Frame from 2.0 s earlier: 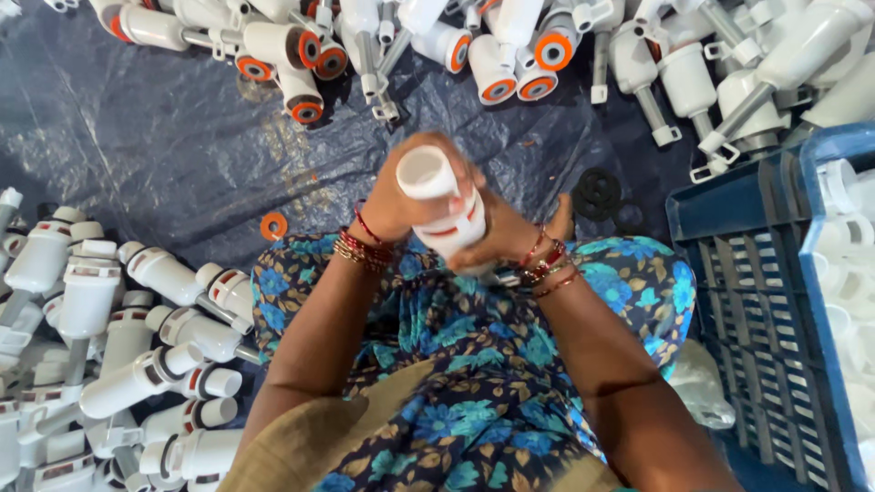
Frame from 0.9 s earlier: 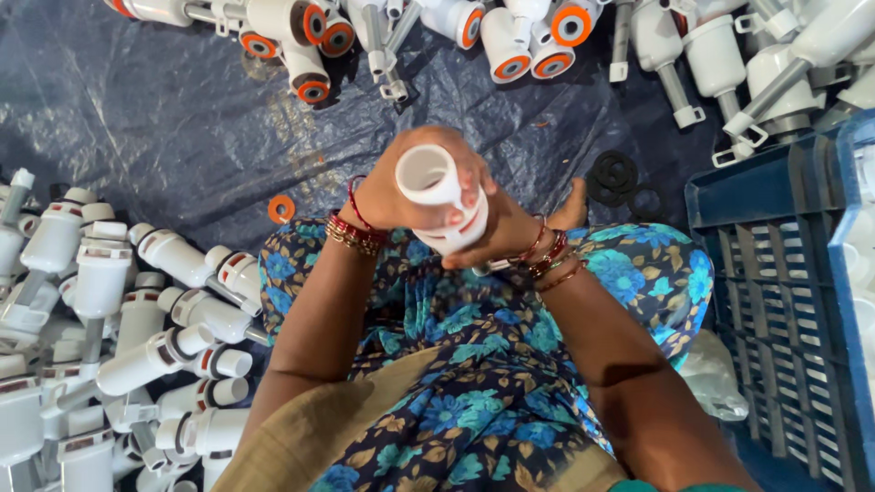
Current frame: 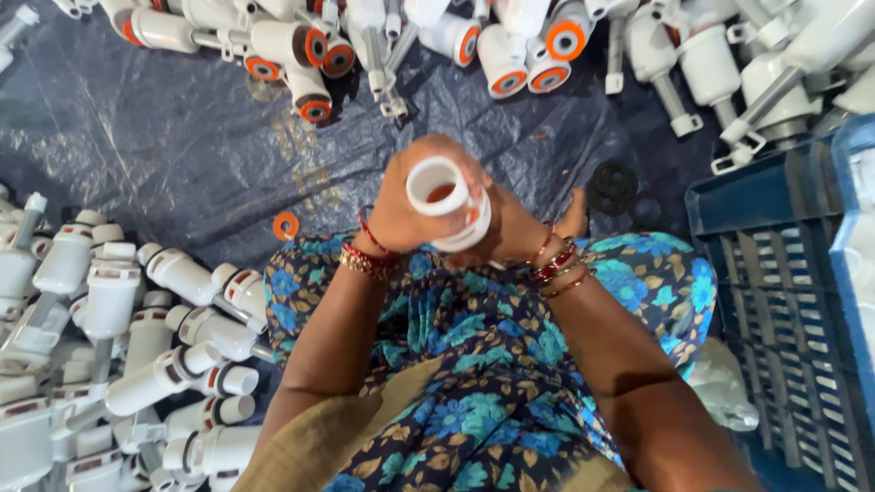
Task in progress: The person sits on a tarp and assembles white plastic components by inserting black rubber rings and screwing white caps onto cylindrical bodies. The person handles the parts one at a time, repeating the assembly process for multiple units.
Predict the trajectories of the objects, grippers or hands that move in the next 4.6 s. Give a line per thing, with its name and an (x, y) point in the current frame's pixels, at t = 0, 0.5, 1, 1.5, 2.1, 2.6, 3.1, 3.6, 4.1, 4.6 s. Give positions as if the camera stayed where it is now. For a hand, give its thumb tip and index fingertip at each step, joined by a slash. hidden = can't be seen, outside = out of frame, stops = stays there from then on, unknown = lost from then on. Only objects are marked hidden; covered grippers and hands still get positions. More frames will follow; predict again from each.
white valve assembly with slotted cap: (451, 209) (436, 180) (434, 180) (443, 197) (445, 219) (447, 179) (443, 186) (432, 244) (434, 210) (413, 214)
left hand: (471, 214)/(465, 182) (439, 152)/(419, 136) (445, 155)/(418, 141) (456, 191)/(435, 167) (467, 224)/(442, 191) (432, 155)/(411, 135) (444, 163)/(420, 148) (448, 246)/(418, 214) (466, 217)/(441, 183) (432, 231)/(408, 187)
right hand: (454, 267)/(442, 186) (427, 214)/(458, 149) (420, 220)/(462, 154) (426, 209)/(455, 166) (441, 250)/(455, 185) (440, 200)/(470, 149) (431, 206)/(475, 160) (427, 233)/(452, 196) (548, 145)/(569, 117) (580, 176)/(596, 176)

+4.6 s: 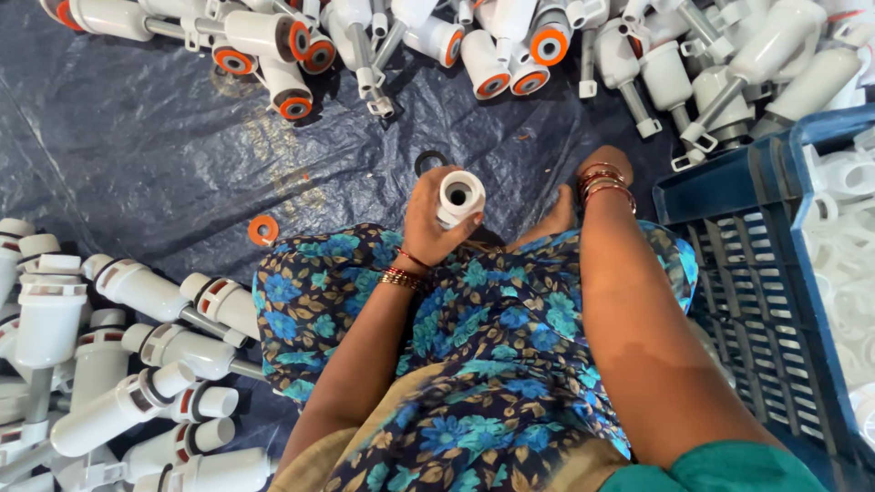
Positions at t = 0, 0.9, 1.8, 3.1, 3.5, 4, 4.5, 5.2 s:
white valve assembly with slotted cap: (461, 198) (471, 171) (457, 169) hidden hidden hidden hidden hidden
black rubber ring: hidden (468, 168) (451, 161) hidden hidden hidden hidden hidden
white cylindrical body with orange seal: (551, 36) (551, 36) (551, 36) (554, 25) (579, 69) (484, 172) (435, 180) (447, 186)
left hand: (480, 214)/(457, 171) (464, 173)/(459, 145) (443, 181)/(433, 139) (393, 153)/(373, 126) (401, 164)/(387, 148) (478, 245)/(471, 200) (403, 193)/(403, 193) (421, 207)/(423, 200)
right hand: (583, 168)/(596, 168) (494, 170)/(482, 151) (474, 191)/(467, 145) (512, 38)/outside (553, 70)/(581, 56) (486, 237)/(489, 210) (856, 204)/(874, 192) outside

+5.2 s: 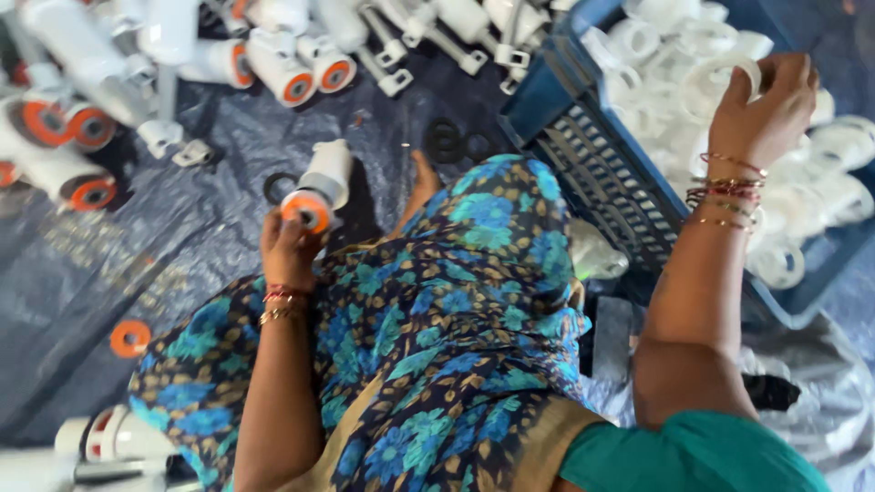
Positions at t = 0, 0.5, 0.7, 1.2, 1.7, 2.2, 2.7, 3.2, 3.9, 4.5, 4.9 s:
white cylindrical body with orange seal: (321, 184) (293, 182) (262, 156) (254, 143) (257, 144) (262, 142) (266, 148) (277, 154) (268, 148) (260, 138) (263, 136)
white slotted cap: (725, 82) (320, 133) (281, 180) (313, 174) (319, 197) (315, 203) (318, 216) (332, 227) (317, 206) (300, 200) (307, 190)
left hand: (293, 215)/(293, 208) (269, 196)/(291, 172) (255, 188)/(278, 160) (284, 185)/(290, 158) (302, 191)/(301, 166) (302, 196)/(289, 179) (309, 204)/(300, 188) (322, 211)/(317, 197) (302, 193)/(302, 187) (280, 190)/(279, 177) (282, 189)/(279, 179)
right hand: (740, 87)/(763, 76) (336, 167)/(325, 129) (303, 226)/(302, 210) (322, 156)/(316, 143) (323, 184)/(320, 164) (317, 188)/(312, 171) (306, 208)/(311, 184) (315, 215)/(322, 199) (317, 189)/(317, 175) (312, 192)/(308, 173) (316, 174)/(312, 165)

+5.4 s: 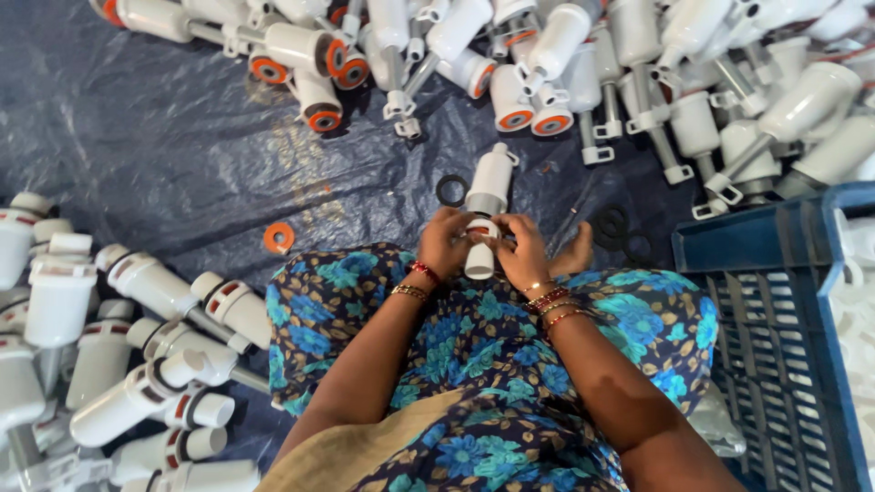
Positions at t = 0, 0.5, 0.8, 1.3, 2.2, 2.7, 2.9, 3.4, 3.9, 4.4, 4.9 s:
white cylindrical body with orange seal: (491, 183) (486, 197) (483, 199) (477, 186) (471, 180) stops
white slotted cap: (481, 250) (482, 265) (478, 262) (484, 235) (484, 226) (481, 249) (478, 247) (478, 242) (480, 233) (482, 235) (487, 228)
left hand: (478, 235)/(475, 216) (485, 251)/(480, 236) (494, 246)/(474, 229) (472, 223)/(473, 207) (465, 223)/(466, 206) (481, 235)/(477, 215) (481, 232)/(479, 220) (473, 226)/(472, 212) (463, 221)/(468, 207) (463, 225)/(468, 210) (468, 223)/(474, 210)
right hand: (486, 239)/(496, 220) (478, 246)/(489, 235) (478, 241)/(490, 237) (500, 229)/(499, 213) (503, 227)/(505, 208) (494, 234)/(490, 217) (491, 235)/(489, 215) (491, 229)/(490, 214) (498, 226)/(498, 215) (500, 224)/(496, 217) (503, 219)/(503, 210)

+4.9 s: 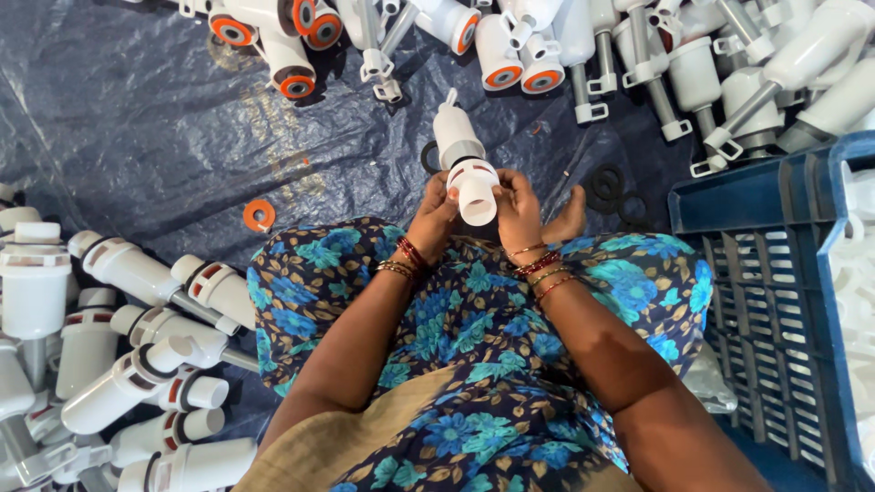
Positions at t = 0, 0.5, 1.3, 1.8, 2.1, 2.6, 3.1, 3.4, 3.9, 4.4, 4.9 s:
white cylindrical body with orange seal: (457, 138) (455, 139) (467, 150) (471, 161) (471, 202) (471, 202) (469, 184) (478, 191) (478, 178) (482, 183) (500, 183)
white slotted cap: (474, 191) (475, 191) (472, 226) (460, 232) (463, 283) (471, 285) (463, 252) (469, 253) (371, 175) (419, 159) (446, 144)
left hand: (455, 187)/(461, 173) (457, 194)/(455, 173) (459, 221)/(465, 191) (453, 220)/(450, 199) (453, 266)/(456, 247) (465, 270)/(461, 250) (449, 237)/(447, 223) (484, 290)/(464, 221) (330, 185)/(392, 163) (423, 148)/(425, 135) (463, 148)/(460, 123)
right hand: (491, 181)/(491, 171) (496, 185)/(492, 180) (467, 208)/(472, 186) (463, 220)/(473, 197) (468, 268)/(474, 245) (473, 272)/(478, 250) (479, 244)/(482, 230) (476, 243)/(482, 225) (486, 218)/(485, 154) (469, 214)/(482, 146) (475, 219)/(492, 146)

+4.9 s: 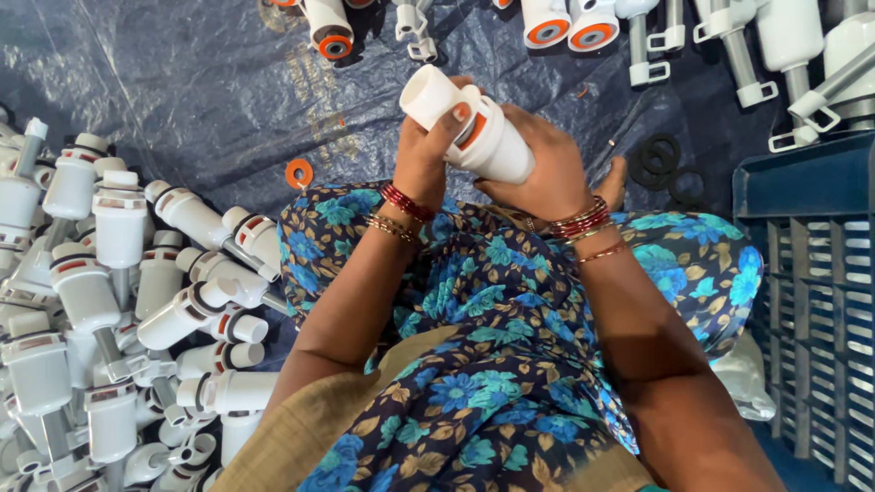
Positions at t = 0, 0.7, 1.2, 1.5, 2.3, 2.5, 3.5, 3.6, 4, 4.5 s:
white cylindrical body with orange seal: (503, 150) (503, 162) (502, 157) (505, 165) (512, 182) (502, 173) (497, 152) (498, 153) (496, 169) (483, 211)
white slotted cap: (446, 107) (451, 127) (444, 127) (447, 137) (460, 150) (462, 133) (441, 134) (447, 138) (447, 156) (446, 192)
left hand: (459, 111)/(465, 85) (476, 136)/(472, 105) (466, 121)/(456, 103) (472, 134)/(457, 110) (488, 169)/(472, 128) (492, 148)/(470, 102) (459, 111)/(435, 104) (469, 119)/(449, 106) (476, 144)/(451, 123) (481, 216)/(472, 178)
right hand: (477, 187)/(497, 110) (475, 185)/(500, 117) (471, 173)/(516, 111) (467, 182)/(509, 118) (478, 211)/(504, 131) (470, 213)/(495, 121) (464, 171)/(513, 112) (465, 172)/(512, 108) (460, 179)/(501, 128) (467, 246)/(458, 171)

